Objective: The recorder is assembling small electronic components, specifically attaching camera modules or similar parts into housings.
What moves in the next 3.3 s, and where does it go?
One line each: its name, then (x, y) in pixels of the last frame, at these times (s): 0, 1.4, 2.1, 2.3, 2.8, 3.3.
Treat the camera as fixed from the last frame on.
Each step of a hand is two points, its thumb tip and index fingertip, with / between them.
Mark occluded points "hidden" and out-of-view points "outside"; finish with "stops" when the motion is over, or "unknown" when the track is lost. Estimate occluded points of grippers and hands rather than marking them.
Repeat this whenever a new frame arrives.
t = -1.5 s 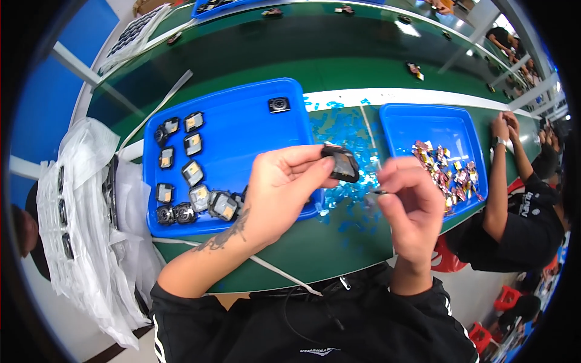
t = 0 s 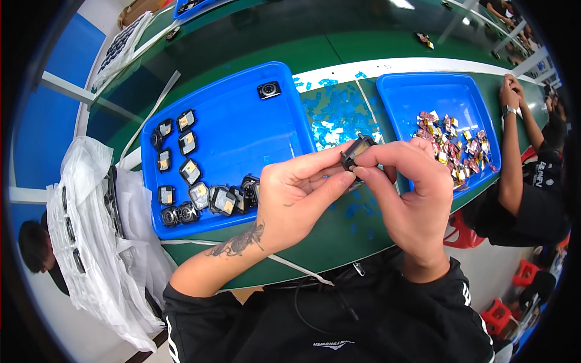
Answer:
black watch housing: (359, 152) (353, 156) (343, 172) (347, 174) (349, 154) (349, 151)
red circuit board with battery: (357, 172) (361, 182) (357, 185) (362, 184) (356, 172) (355, 165)
left hand: (346, 177)/(352, 141) (336, 176)/(359, 162) (335, 191)/(345, 181) (337, 194)/(349, 179) (338, 186)/(354, 156) (339, 178)/(355, 151)
right hand: (365, 169)/(367, 163) (375, 183)/(379, 170) (371, 186)/(375, 174) (365, 187)/(377, 160) (363, 176)/(386, 164) (359, 166)/(383, 138)

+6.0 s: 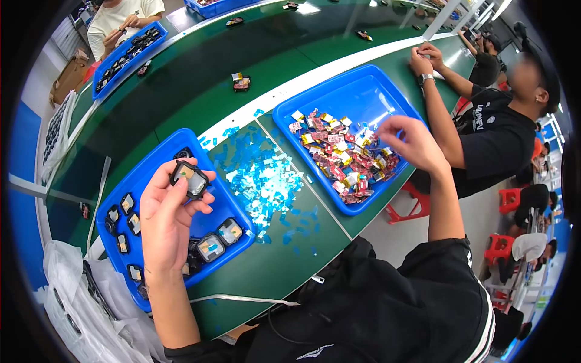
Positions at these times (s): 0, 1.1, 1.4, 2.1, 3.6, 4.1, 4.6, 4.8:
black watch housing: (190, 180) (218, 195) (232, 203) (216, 197) (219, 197) (200, 200) (211, 205) (214, 207)
red circuit board with battery: hidden (312, 164) (234, 230) (234, 202) (219, 229) (221, 210) (227, 219) (229, 215)
left hand: (182, 176)/(193, 160) (228, 192)/(232, 164) (274, 226)/(273, 212) (258, 205)/(260, 199) (243, 208)/(242, 165) (228, 198)/(227, 154) (245, 209)/(246, 191) (254, 210)/(254, 194)
right hand: (385, 135)/(383, 130) (343, 157)/(351, 152) (273, 200)/(280, 190) (283, 185)/(261, 169) (251, 193)/(251, 188) (268, 200)/(262, 180) (273, 193)/(271, 182) (272, 196)/(276, 189)

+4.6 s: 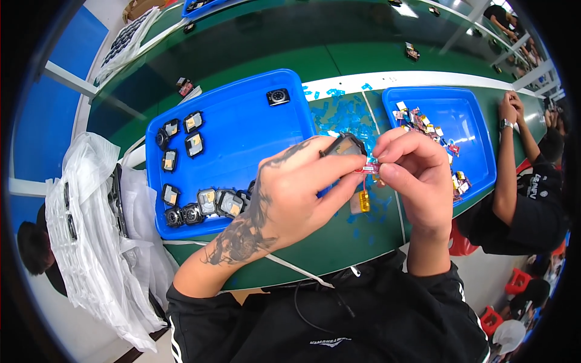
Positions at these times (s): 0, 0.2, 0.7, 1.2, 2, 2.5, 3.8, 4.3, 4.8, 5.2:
black watch housing: (345, 149) (344, 152) (349, 161) (350, 152) (327, 128) (350, 46) stops
black watch housing: (193, 145) (193, 145) (193, 145) (193, 145) (193, 145) (205, 140) (339, 145) (325, 147) (342, 165) (314, 123)
red circuit board with battery: (370, 169) (370, 166) (366, 167) (353, 159) (324, 129) (349, 45) stops
red circuit board with battery: hidden hidden hidden hidden hidden hidden (378, 184) (356, 168) (369, 196) (349, 166)
left hand: (341, 171)/(356, 153) (350, 176)/(357, 160) (351, 181)/(358, 159) (350, 173)/(361, 129) (320, 142)/(305, 93) (208, 137)/(194, 130) (367, 186)/(367, 153) (349, 173)/(349, 165) (359, 185)/(369, 178) (315, 144)/(310, 98)
right hand: (381, 166)/(384, 155) (378, 169)/(382, 164) (368, 176)/(378, 145) (362, 163)/(380, 127) (356, 130)/(351, 91) (354, 44)/(360, 37) (388, 163)/(389, 152) (364, 168)/(370, 163) (374, 180)/(366, 163) (366, 167)/(372, 158)

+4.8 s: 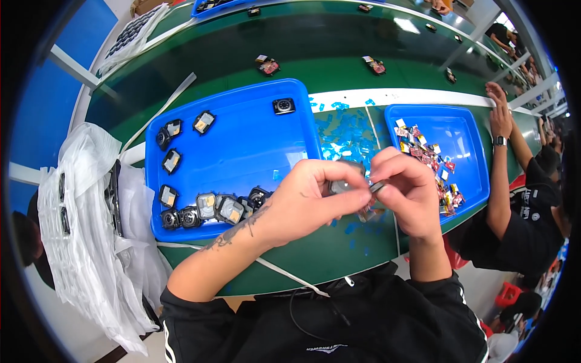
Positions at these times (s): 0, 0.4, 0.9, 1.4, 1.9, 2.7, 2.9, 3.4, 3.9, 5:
black watch housing: (347, 177) (326, 134) (348, 148) (353, 151) (352, 155) (346, 163) (343, 165) (355, 183) (351, 177) (317, 67)
red circuit board with battery: (370, 207) (354, 177) (353, 173) (355, 177) (350, 181) (359, 192) (353, 189) (368, 197) (358, 183) (315, 66)
left hand: (362, 197)/(370, 190) (321, 155)/(319, 110) (345, 172)/(349, 135) (348, 176)/(354, 137) (341, 179)/(348, 144) (342, 191)/(365, 171) (342, 188)/(360, 167) (361, 205)/(367, 195) (352, 196)/(364, 156) (216, 127)/(206, 123)
right hand: (375, 192)/(369, 175) (369, 180)/(374, 171) (357, 163)/(357, 150) (357, 169)/(358, 160) (362, 166)/(375, 166) (375, 182)/(377, 170) (366, 187)/(372, 181) (381, 199)/(386, 189) (366, 183)/(386, 158) (316, 72)/(325, 53)

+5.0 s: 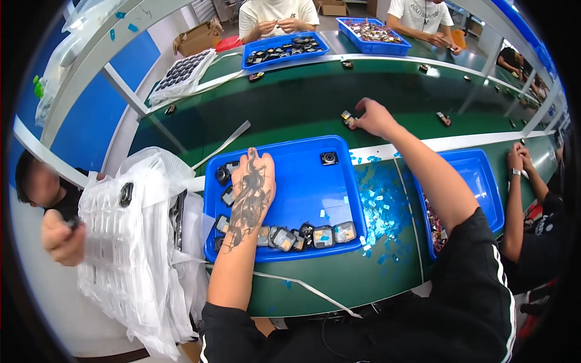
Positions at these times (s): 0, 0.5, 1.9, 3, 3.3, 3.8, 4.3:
black watch housing: (351, 122) (397, 118) stops
black watch housing: hidden (336, 171) (377, 195) (367, 201) (375, 214) (382, 231) (384, 197)
red circuit board with battery: (350, 120) (397, 117) stops
red circuit board with battery: hidden hidden (404, 218) (391, 208) (396, 230) (398, 248) (402, 219)
left hand: (269, 170)/(260, 165) (330, 183)/(328, 150) (390, 234)/(396, 210) (388, 218)/(386, 214) (393, 232)/(393, 230) (391, 249)/(392, 245) (380, 210)/(382, 177)
right hand: (352, 127)/(359, 109) (359, 146)/(356, 147) (418, 218)/(425, 210) (406, 212)/(405, 204) (395, 224)/(388, 212) (397, 245)/(393, 237) (404, 218)/(405, 208)

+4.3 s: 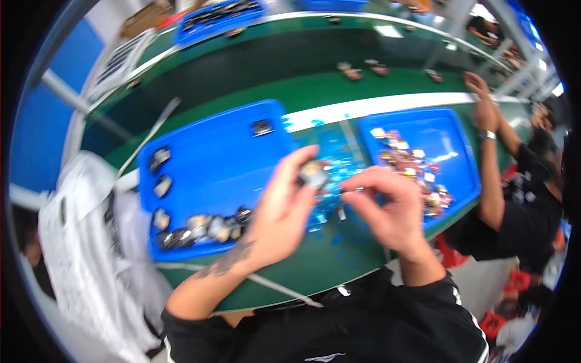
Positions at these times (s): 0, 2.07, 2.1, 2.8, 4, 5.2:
black watch housing: (313, 174) (309, 187) (309, 188) (310, 188) (321, 80) (321, 80)
black watch housing: (163, 186) (163, 186) (163, 186) (163, 186) (169, 176) (308, 177)
red circuit board with battery: (343, 198) (323, 199) (322, 200) (314, 192) (320, 78) (320, 78)
left hand: (315, 190)/(313, 148) (320, 208)/(327, 193) (321, 206)/(329, 189) (317, 200)/(318, 159) (191, 171)/(171, 173) (330, 210)/(330, 195)
right hand: (347, 196)/(346, 184) (336, 204)/(346, 184) (334, 203)/(346, 181) (328, 192)/(334, 159) (368, 90)/(372, 90) (331, 185)/(336, 177)

